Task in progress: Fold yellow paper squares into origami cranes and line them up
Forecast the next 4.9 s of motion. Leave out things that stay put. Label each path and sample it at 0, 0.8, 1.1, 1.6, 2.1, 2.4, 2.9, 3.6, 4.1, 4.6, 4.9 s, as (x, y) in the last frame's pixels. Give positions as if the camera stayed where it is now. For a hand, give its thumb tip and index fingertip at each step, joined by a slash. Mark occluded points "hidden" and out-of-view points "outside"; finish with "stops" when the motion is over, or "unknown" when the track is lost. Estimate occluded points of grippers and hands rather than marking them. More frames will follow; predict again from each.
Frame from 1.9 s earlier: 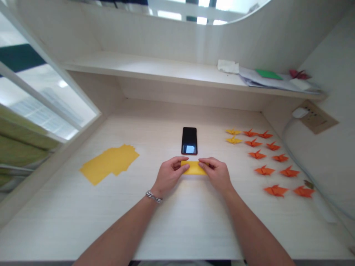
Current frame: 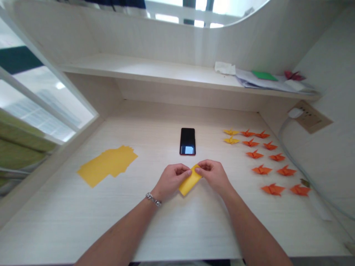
yellow paper square: (190, 181) (188, 185) (188, 184) (189, 178) (188, 177) (187, 174) (189, 169) (193, 163) stops
left hand: (192, 172)/(193, 174) (193, 171)/(194, 171) (192, 169)/(192, 171) (189, 165)/(188, 166) (187, 164)/(187, 165) (185, 163)/(185, 163) (184, 160)/(186, 160) (191, 167)/(192, 171) stops

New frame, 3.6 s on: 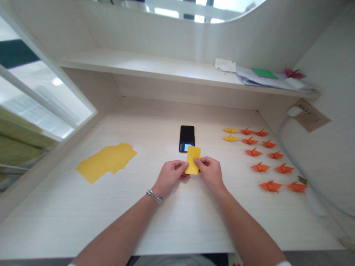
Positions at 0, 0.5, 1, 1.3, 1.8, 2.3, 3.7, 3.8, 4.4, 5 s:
yellow paper square: (192, 160) (192, 159) (192, 159) (191, 159) (192, 159) (189, 155) (190, 180) (189, 182) (185, 167) (198, 176)
left hand: (190, 164)/(191, 168) (190, 165)/(189, 168) (190, 164)/(190, 167) (190, 164)/(190, 168) (190, 165)/(190, 167) (189, 163)/(187, 164) (189, 165)/(188, 166) (190, 166)/(189, 167) (178, 156)/(177, 156) (183, 173)/(184, 177)
right hand: (195, 159)/(195, 163) (194, 160)/(193, 164) (192, 161)/(193, 166) (192, 161)/(193, 166) (192, 161)/(193, 165) (192, 161)/(192, 167) (192, 170)/(190, 172) (192, 171)/(190, 173) (196, 162)/(195, 163) (202, 166)/(201, 168)

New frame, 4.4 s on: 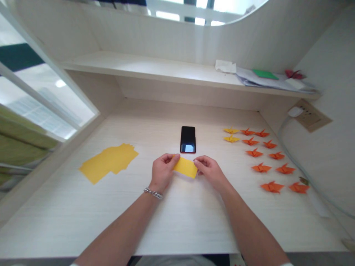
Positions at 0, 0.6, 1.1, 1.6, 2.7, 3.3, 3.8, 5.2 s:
yellow paper square: (186, 168) (199, 176) (194, 175) (189, 175) (190, 180) (183, 181) (183, 181) (184, 178)
left hand: (179, 156)/(178, 157) (184, 174)/(185, 177) (189, 170)/(189, 172) (189, 170)/(188, 169) (191, 167)/(190, 167) (188, 169)/(189, 167) stops
right hand: (197, 163)/(196, 164) (203, 166)/(202, 168) (202, 161)/(203, 164) (199, 166)/(199, 167) (192, 165)/(193, 166) (193, 170)/(191, 166) (196, 171)/(193, 167) (193, 172)/(191, 169)

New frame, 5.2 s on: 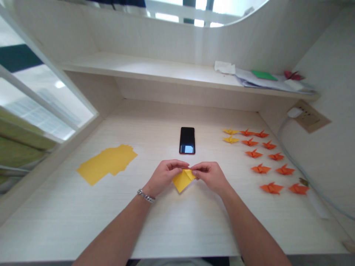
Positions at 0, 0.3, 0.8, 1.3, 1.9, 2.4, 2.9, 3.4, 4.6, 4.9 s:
right hand: (193, 173)/(190, 170) (193, 172)/(190, 168) (192, 171)/(191, 168) (193, 169)/(192, 166) (193, 170)/(191, 167) (192, 167)/(193, 162) (192, 167)/(191, 166) (192, 167)/(192, 167) (191, 167)/(191, 170) (191, 168)/(191, 170)

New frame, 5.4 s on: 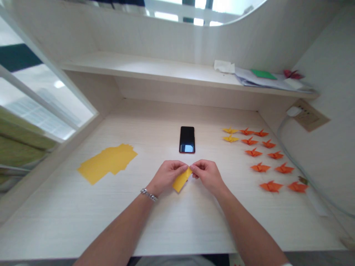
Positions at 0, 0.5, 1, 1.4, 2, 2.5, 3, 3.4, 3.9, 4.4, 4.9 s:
yellow paper square: (181, 180) (183, 176) (183, 178) (183, 181) (185, 175) (185, 178) (180, 171) (182, 173) (183, 185) (185, 155) (188, 164)
left hand: (189, 168)/(190, 172) (185, 164)/(188, 162) (188, 169)/(189, 170) (188, 171)/(190, 173) (184, 164)/(185, 166) (188, 171)/(188, 175) (181, 164)/(180, 168) (183, 166)/(183, 169) (184, 175)/(187, 179) (190, 167)/(188, 159) (190, 171)/(191, 165)
right hand: (190, 167)/(191, 170) (193, 164)/(193, 167) (192, 166)/(192, 169) (190, 169)/(190, 171) (193, 165)/(193, 168) (193, 173)/(190, 176) (200, 166)/(198, 166) (198, 170)/(195, 171) (194, 175)/(193, 177) (196, 160)/(197, 161) (193, 163)/(194, 164)

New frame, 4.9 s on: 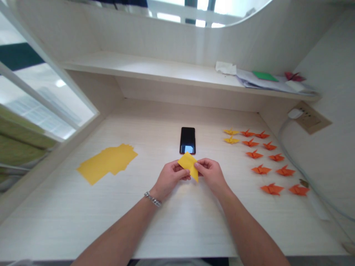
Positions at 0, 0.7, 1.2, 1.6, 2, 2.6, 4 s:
yellow paper square: (189, 165) (190, 171) (189, 175) (188, 179) (188, 180) (186, 179) (184, 178)
left hand: (191, 172)/(192, 167) (191, 172)/(191, 165) (189, 171)/(188, 168) (188, 173)/(188, 170) (186, 173)/(188, 171) (185, 168)/(186, 165) (187, 169)/(186, 164)
right hand: (194, 164)/(195, 165) (191, 168)/(190, 171) (194, 167)/(194, 167) (192, 173)/(190, 170) (194, 171)/(190, 170) (191, 173)/(190, 170) (188, 173)/(188, 169)

